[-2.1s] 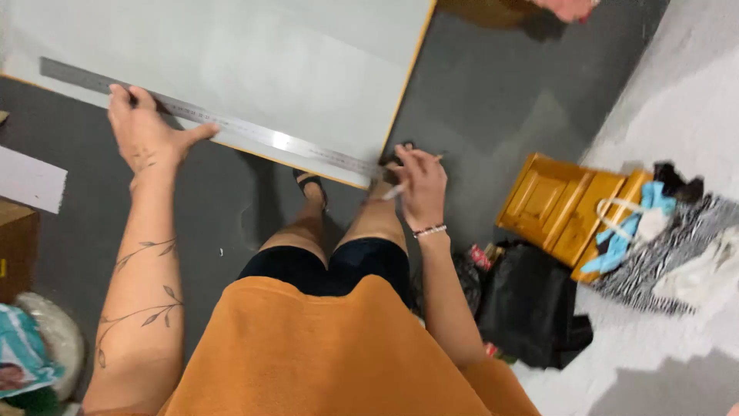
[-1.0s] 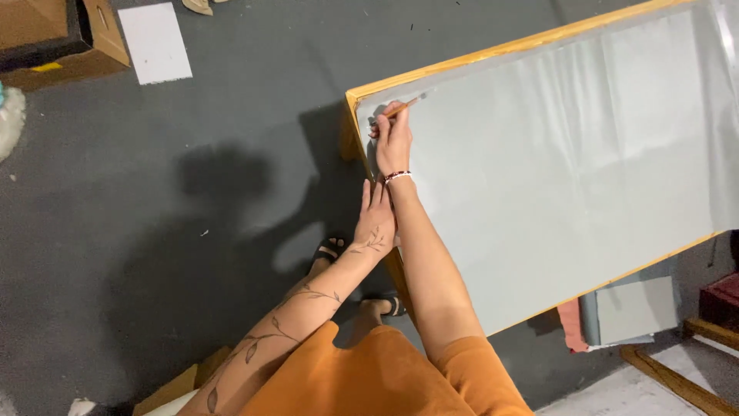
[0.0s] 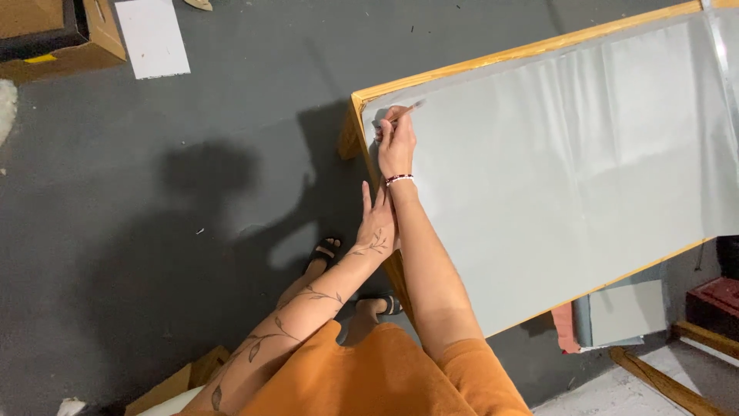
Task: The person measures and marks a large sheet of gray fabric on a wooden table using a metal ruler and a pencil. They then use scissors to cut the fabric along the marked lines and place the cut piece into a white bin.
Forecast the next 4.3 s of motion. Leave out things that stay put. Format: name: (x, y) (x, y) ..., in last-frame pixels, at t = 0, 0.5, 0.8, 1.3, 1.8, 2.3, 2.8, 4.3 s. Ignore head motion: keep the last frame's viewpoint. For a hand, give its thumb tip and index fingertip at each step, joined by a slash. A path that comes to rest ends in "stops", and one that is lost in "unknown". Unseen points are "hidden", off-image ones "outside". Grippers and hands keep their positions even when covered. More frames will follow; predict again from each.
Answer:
short metal ruler: (396, 202) (403, 213) (414, 251) (471, 272) (544, 294) (540, 247) (535, 244) (648, 166)
orange pen: (403, 113) (483, 234) (482, 365) (536, 383) (656, 312) (641, 232) (644, 231) (659, 299)
left hand: (397, 220)/(406, 187) (409, 249)/(403, 191) (408, 245)/(403, 192) (452, 257)/(442, 234) (512, 306)/(497, 290) (518, 264)/(505, 256) (508, 250)/(496, 245) (622, 175)/(631, 169)
right hand: (382, 118)/(385, 118) (477, 218)/(477, 212) (480, 344)/(491, 340) (538, 369)/(540, 351) (660, 292)/(659, 283) (644, 213)/(635, 208) (643, 215)/(639, 210) (657, 277)/(665, 277)

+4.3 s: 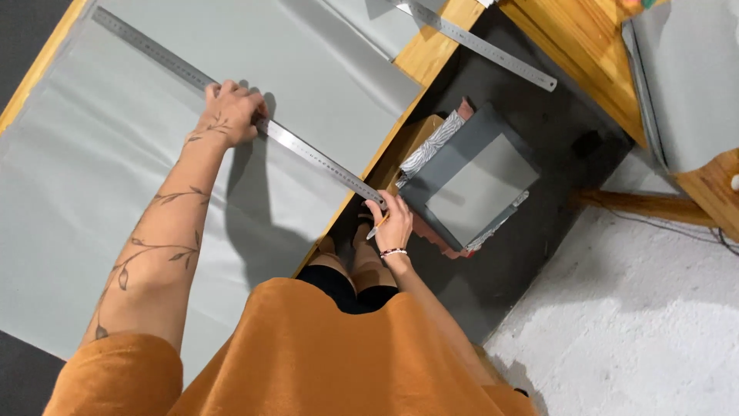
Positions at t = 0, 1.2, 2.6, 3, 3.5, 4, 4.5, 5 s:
left hand: (253, 130)/(259, 116) (270, 124)/(214, 88) (270, 124)/(218, 95) (271, 123)/(219, 95) stops
right hand: (365, 202)/(378, 193) (376, 199)/(365, 178) stops

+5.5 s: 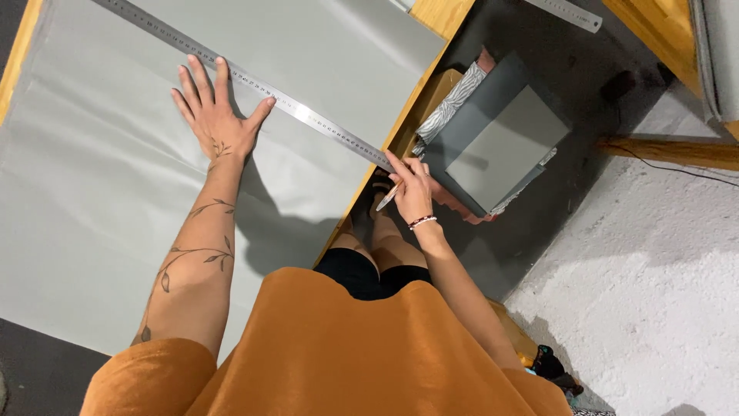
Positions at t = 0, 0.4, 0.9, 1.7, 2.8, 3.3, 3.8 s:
short metal ruler: (240, 75) (245, 77) (249, 81) (233, 69) (260, 97) (260, 97) (271, 108)
orange pen: (395, 188) (395, 190) (396, 191) (354, 143) (370, 118) (371, 116) (367, 128)
large gray fabric sheet: (156, 150) (156, 150) (156, 150) (156, 150) (204, 183) (191, 176) (195, 182)
left hand: (275, 98)/(220, 56) (274, 97)/(219, 55) (273, 98)/(218, 56) (256, 180)/(206, 177) (215, 305)/(176, 322) (279, 159)/(236, 141) (292, 114)/(224, 75)
right hand: (406, 177)/(387, 152) (404, 174)/(387, 152) (400, 173)/(389, 151) (343, 150)/(332, 132) (357, 121)/(349, 93) (352, 124)/(347, 94) (352, 133)/(347, 102)

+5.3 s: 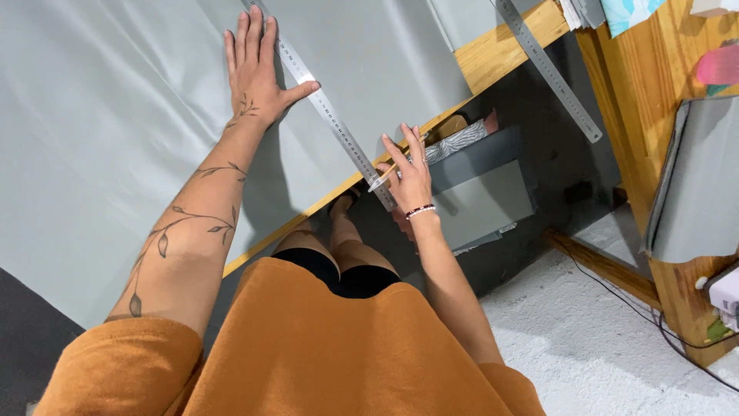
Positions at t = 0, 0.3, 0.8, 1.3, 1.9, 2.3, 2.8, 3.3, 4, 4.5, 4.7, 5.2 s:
short metal ruler: (307, 86) (307, 84) (288, 55) (258, 41) hidden hidden hidden outside (278, 43) (308, 57) (242, 132) (242, 166)
orange pen: (396, 165) (396, 165) (398, 120) outside outside outside outside (361, 36) (389, 188) (443, 194) (438, 192) (505, 80)
left hand: (319, 84)/(272, 17) (319, 83)/(272, 16) (317, 85)/(265, 15) (301, 87)/(285, 41) (259, 55)/(248, 8) (262, 71)/(257, 24) (267, 71)/(260, 25) (314, 89)/(267, 22) (324, 103)/(285, 51) (366, 178)/(344, 146) (337, 163)/(334, 137) (287, 160)/(286, 153)
right hand: (386, 162)/(383, 138) (384, 162)/(382, 138) (400, 90)/(392, 77) outside outside outside outside (333, 17)/(322, 29) (376, 183)/(379, 177) (442, 180)/(438, 198) (428, 171)/(437, 191) (496, 85)/(509, 76)

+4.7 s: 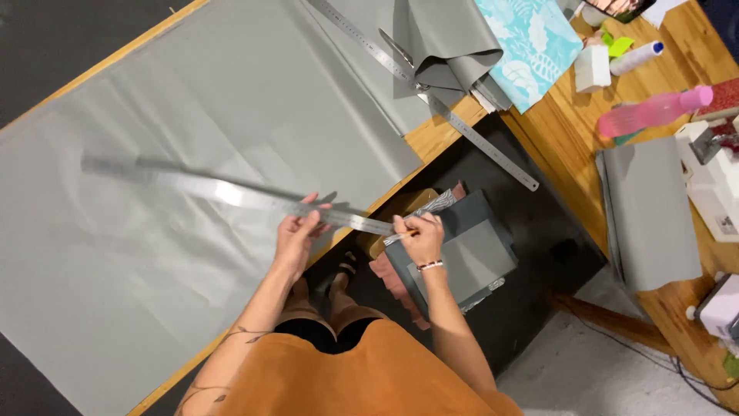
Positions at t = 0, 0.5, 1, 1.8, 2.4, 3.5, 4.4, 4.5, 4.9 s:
short metal ruler: (242, 196) (241, 230) (235, 226) (237, 228) stops
long metal ruler: (379, 55) (379, 55) (374, 59) (299, 57) (153, 168) (134, 158) (132, 146) (133, 147) (142, 141)
orange pen: (408, 235) (444, 145) (469, 137) (417, 133) (284, 119) (240, 38) (258, 35) (260, 33) (269, 45)
left hand: (317, 211)/(315, 195) (279, 220)/(279, 216) (273, 219)/(270, 220) (277, 230)/(283, 223) (218, 223)/(211, 208) (166, 159)/(138, 138) (25, 153)/outside (26, 154)/outside (17, 146)/outside
right hand: (396, 218)/(407, 233) (441, 149)/(448, 141) (460, 139)/(475, 126) (409, 140)/(417, 126) (251, 139)/(242, 122) (208, 42)/(204, 23) (232, 31)/(225, 14) (227, 28)/(222, 4) outside

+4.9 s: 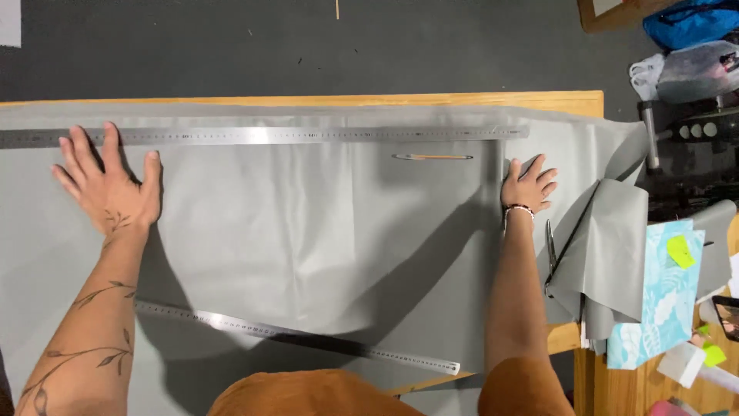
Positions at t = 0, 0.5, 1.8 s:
long metal ruler: (242, 135) (243, 137) (229, 127)
orange pen: (433, 157) (433, 157) (444, 143)
left hand: (151, 153)/(111, 124) (155, 157)/(109, 124) (132, 176)/(77, 139)
right hand: (518, 162)/(543, 159) (528, 165)/(555, 154) (438, 152)/(447, 132)

